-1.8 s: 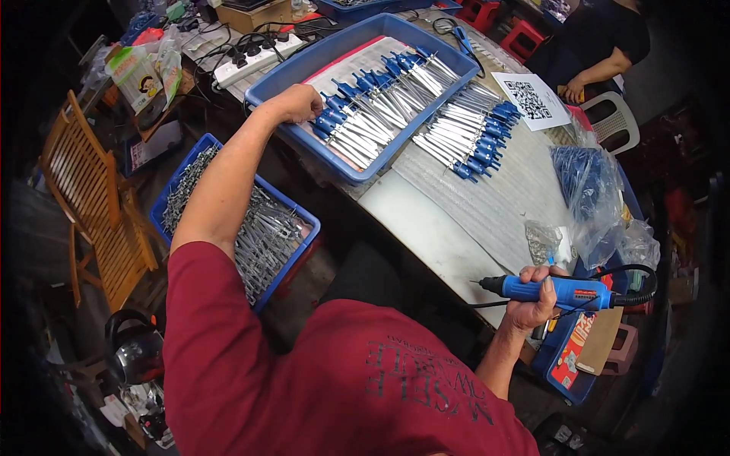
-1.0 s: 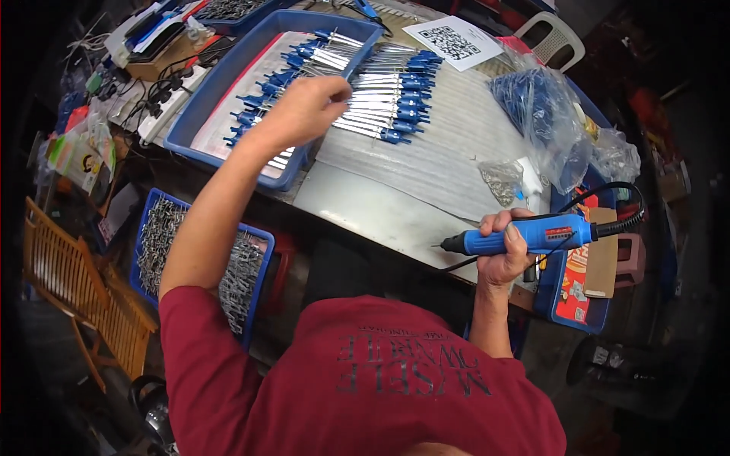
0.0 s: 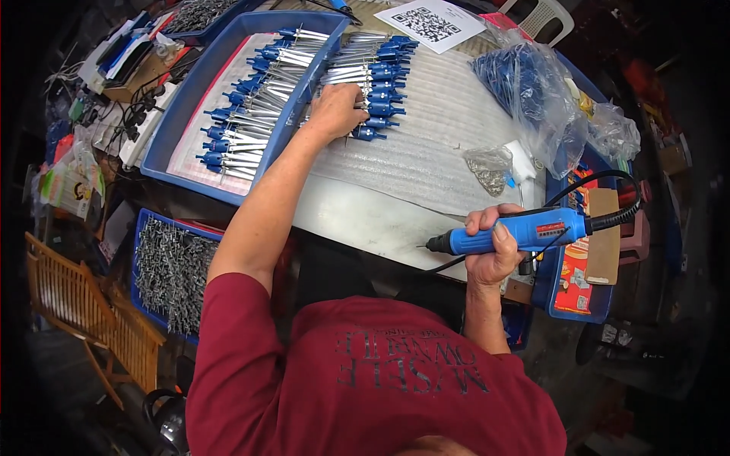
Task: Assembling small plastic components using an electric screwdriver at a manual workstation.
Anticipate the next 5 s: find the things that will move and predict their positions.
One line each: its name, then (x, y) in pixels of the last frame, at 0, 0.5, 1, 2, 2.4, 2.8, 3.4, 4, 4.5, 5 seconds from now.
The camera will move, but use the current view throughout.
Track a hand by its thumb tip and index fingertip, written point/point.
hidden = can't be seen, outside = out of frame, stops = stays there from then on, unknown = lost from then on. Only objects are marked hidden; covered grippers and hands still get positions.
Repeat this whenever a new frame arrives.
blue electric screwdriver: (513, 233) (512, 233) (512, 235) (517, 235) (507, 234) (496, 232) (490, 229) (478, 224) (459, 208) (469, 220)
metal drawing compass with blue cap: (356, 111) (358, 113) (359, 110) (383, 252) (384, 258) stops
left hand: (363, 114)/(356, 101) (364, 120)/(358, 107) (369, 112)/(361, 101) (387, 258)/(388, 262) (390, 263)/(390, 268) (390, 263)/(390, 268) unknown
right hand: (499, 229)/(507, 203) (497, 229)/(505, 204) (497, 231)/(506, 205) (506, 226)/(513, 201) (492, 226)/(500, 197) (477, 223)/(488, 192) (468, 223)/(478, 189) (444, 218)/(459, 187) (412, 208)/(432, 188) (428, 214)/(441, 187)

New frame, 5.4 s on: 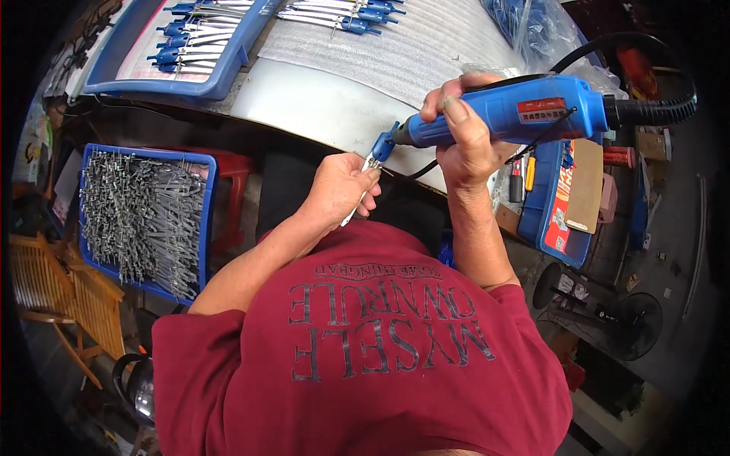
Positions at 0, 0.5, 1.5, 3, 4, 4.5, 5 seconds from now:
blue electric screwdriver: (497, 115) (504, 117) (487, 91) (525, 140) (517, 130) stops
metal drawing compass with blue cap: (372, 166) (372, 165) (372, 163) (190, 46) (191, 69) (194, 71) hidden
left hand: (377, 172)/(376, 183) (376, 173)/(376, 183) (379, 168)/(378, 175) (185, 27)/(183, 31) (162, 66)/(156, 60) (160, 75)/(157, 66) (200, 9)/(190, 9)
right hand: (451, 102)/(467, 77) (460, 103)/(474, 77) (426, 88)/(447, 63) (514, 129)/(523, 100) (506, 120)/(510, 93) (505, 119)/(512, 91) (507, 123)/(514, 98)

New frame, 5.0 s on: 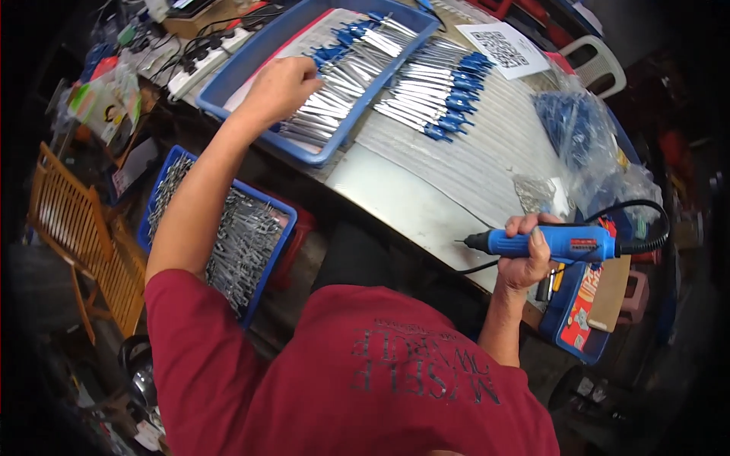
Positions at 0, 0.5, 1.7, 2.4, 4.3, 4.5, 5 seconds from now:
blue electric screwdriver: (545, 243) (549, 250) (555, 255) (552, 255) (518, 221) (520, 221) (528, 223)
metal drawing compass with blue cap: hidden (421, 116) (450, 141) (426, 250) stops
left hand: (318, 83)/(309, 78) (423, 117)/(422, 108) (450, 150)/(443, 157) (430, 254)/(428, 261) (430, 260)/(430, 270) stops
right hand: (537, 234)/(546, 212) (537, 242)/(550, 219) (545, 245)/(557, 224) (544, 241)/(556, 222) (477, 206)/(502, 194) (478, 212)/(501, 196) (493, 210)/(513, 194)

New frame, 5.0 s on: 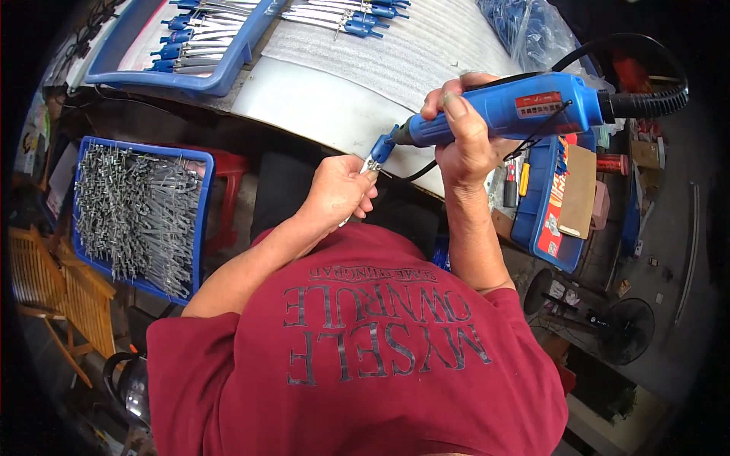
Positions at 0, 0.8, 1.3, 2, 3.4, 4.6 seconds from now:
blue electric screwdriver: (497, 113) (482, 105) (479, 99) (521, 134) (521, 147) hidden
metal drawing compass with blue cap: (370, 169) (368, 171) (368, 169) (326, 75) (178, 19) (191, 66)
left hand: (374, 173)/(374, 183) (374, 175)/(375, 183) (376, 172)/(375, 181) (305, 82)/(305, 80) outside/(178, 4) (167, 66)/(160, 65)
right hand: (448, 99)/(471, 78) (418, 94)/(440, 78) (422, 95)/(447, 73) (497, 123)/(507, 108) (515, 137)/(520, 112) unknown

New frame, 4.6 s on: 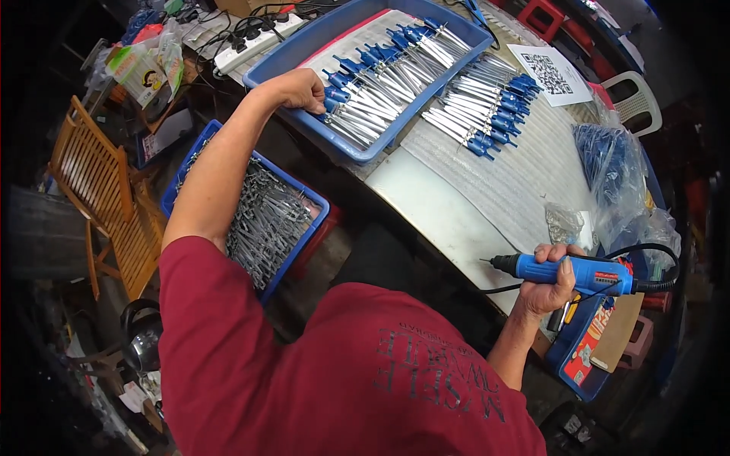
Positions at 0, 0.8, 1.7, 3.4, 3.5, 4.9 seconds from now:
metal drawing compass with blue cap: hidden hidden (462, 133) (452, 250) (451, 254) (450, 268)
left hand: (320, 112)/(314, 107) (315, 116)/(316, 108) (458, 139)/(457, 130) (452, 258)/(448, 264) (452, 260)/(448, 267) (453, 274)/(450, 281)

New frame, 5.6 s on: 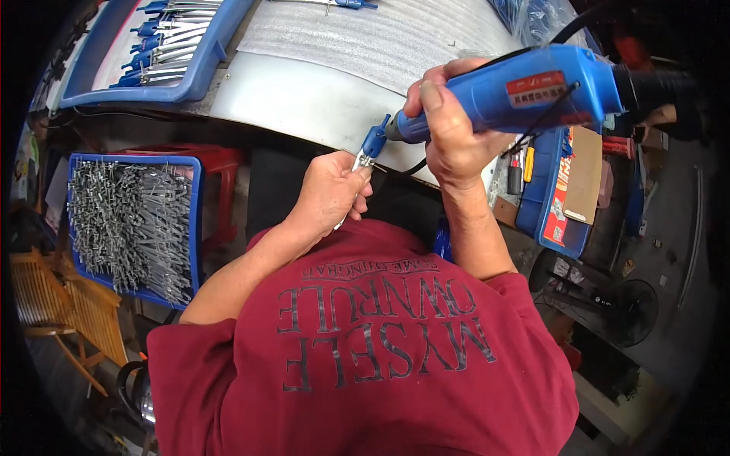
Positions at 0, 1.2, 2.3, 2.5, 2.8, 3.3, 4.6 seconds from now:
blue electric screwdriver: (496, 100) (502, 109) (530, 151) (547, 171) (552, 159) (547, 144) (530, 124)
metal drawing compass with blue cap: (362, 164) (364, 162) (369, 158) (364, 152) (296, 57) hidden outside
left hand: (369, 171)/(370, 179) (369, 167)/(370, 178) (370, 167)/(370, 172) (369, 160)/(368, 167) (307, 66)/(308, 58) unknown
right hand: (417, 91)/(450, 69) (448, 92)/(476, 66) (502, 137)/(530, 97) (532, 162)/(553, 119) (544, 147)/(557, 115) (541, 137)/(548, 107) (521, 119)/(528, 97)

